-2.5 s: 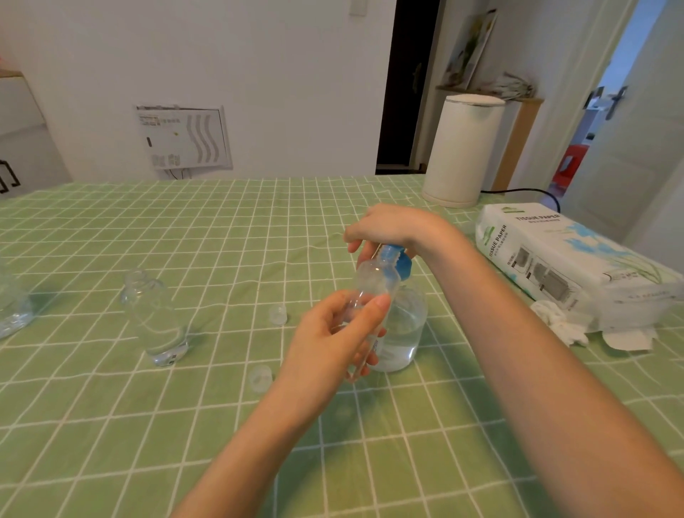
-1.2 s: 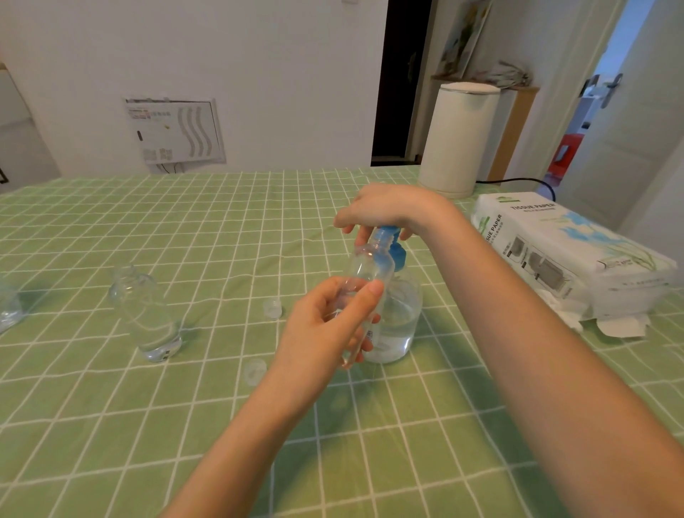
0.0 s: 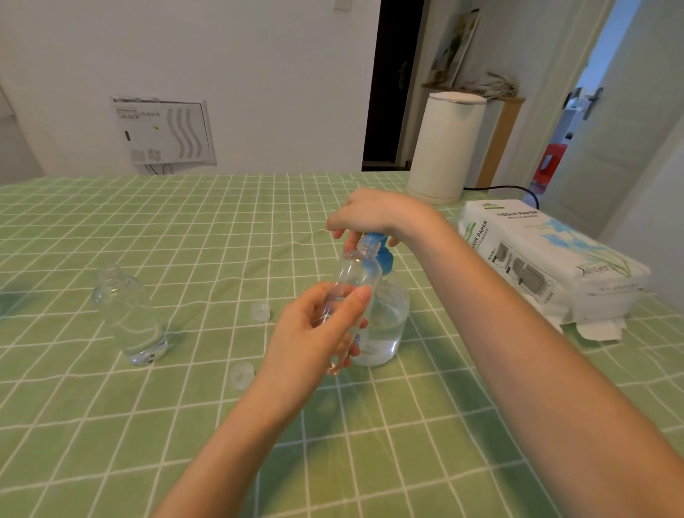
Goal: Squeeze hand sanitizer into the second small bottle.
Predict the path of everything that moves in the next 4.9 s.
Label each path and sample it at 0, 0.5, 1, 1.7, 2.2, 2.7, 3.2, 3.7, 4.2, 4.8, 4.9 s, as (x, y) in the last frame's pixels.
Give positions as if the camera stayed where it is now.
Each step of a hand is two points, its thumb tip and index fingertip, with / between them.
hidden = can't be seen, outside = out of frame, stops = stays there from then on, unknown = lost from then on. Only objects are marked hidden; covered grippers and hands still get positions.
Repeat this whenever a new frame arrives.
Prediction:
right hand: (329, 225)/(332, 238) (327, 236)/(330, 250) (328, 230)/(330, 244) (322, 237)/(328, 251) (323, 225)/(330, 237) (322, 235)/(329, 252) (322, 228)/(330, 239) (323, 235)/(330, 251) (326, 227)/(329, 240) (328, 225)/(332, 238) (329, 221)/(334, 232)

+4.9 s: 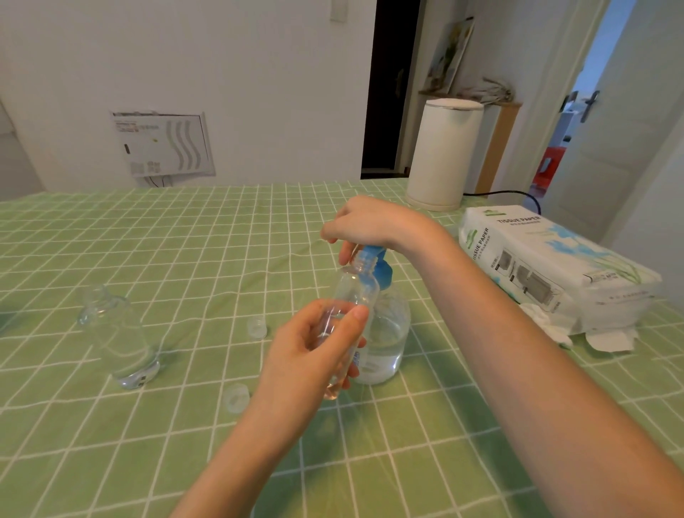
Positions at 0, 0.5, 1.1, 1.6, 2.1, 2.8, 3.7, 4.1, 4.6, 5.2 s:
right hand: (325, 233)/(331, 244) (321, 248)/(327, 264) (315, 232)/(325, 251) (320, 244)/(325, 259) (320, 242)/(325, 259) (320, 235)/(324, 248) (319, 236)/(320, 251) (318, 245)/(318, 262) (310, 230)/(321, 254) (316, 238)/(325, 259)

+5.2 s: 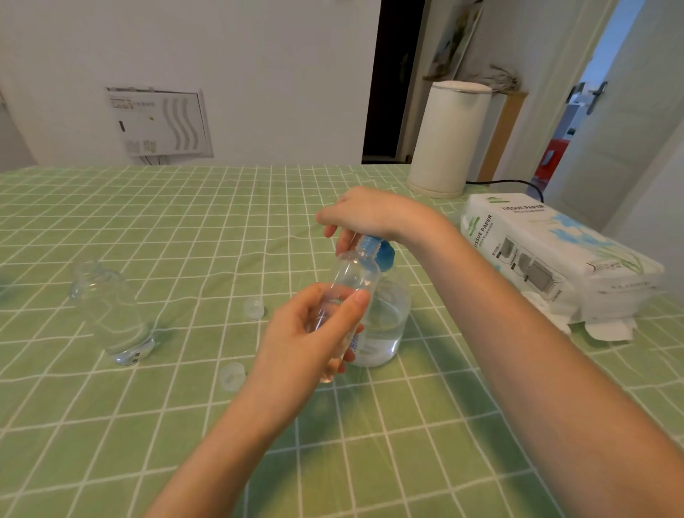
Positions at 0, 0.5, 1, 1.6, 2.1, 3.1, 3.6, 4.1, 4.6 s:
right hand: (316, 218)/(325, 239) (314, 217)/(324, 242) (316, 217)/(322, 236) (317, 221)/(322, 245) (321, 188)/(331, 201) (314, 200)/(329, 227) (306, 197)/(322, 219) (309, 212)/(325, 232) (309, 195)/(323, 215)

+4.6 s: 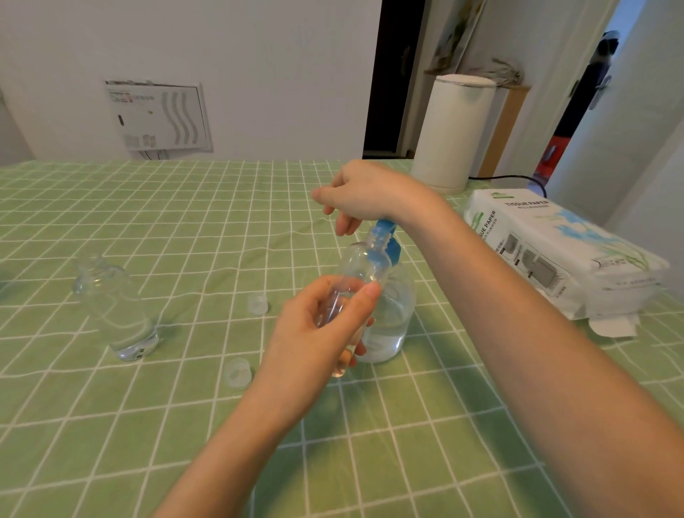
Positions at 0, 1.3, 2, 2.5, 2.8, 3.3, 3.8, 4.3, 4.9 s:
right hand: (314, 190)/(327, 211) (313, 202)/(330, 218) (313, 193)/(330, 208) (315, 186)/(332, 199) (316, 185)/(331, 202) (314, 198)/(330, 215) (322, 186)/(334, 200) (324, 216)/(329, 235) (319, 206)/(327, 223)

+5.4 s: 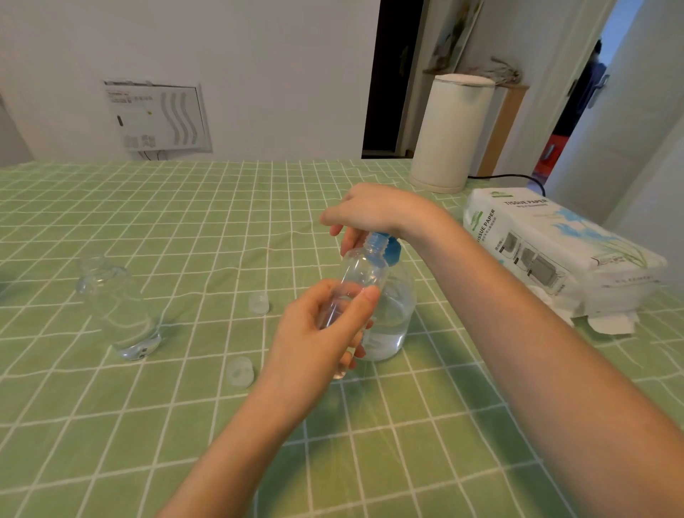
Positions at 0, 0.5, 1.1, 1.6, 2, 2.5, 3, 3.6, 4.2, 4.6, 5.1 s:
right hand: (319, 219)/(328, 238) (319, 206)/(327, 222) (322, 213)/(331, 228) (324, 211)/(327, 229) (325, 217)/(327, 231) (321, 212)/(325, 227) (318, 214)/(325, 229) (317, 223)/(327, 240) (315, 203)/(324, 217) (319, 220)/(327, 236) (322, 199)/(333, 210)

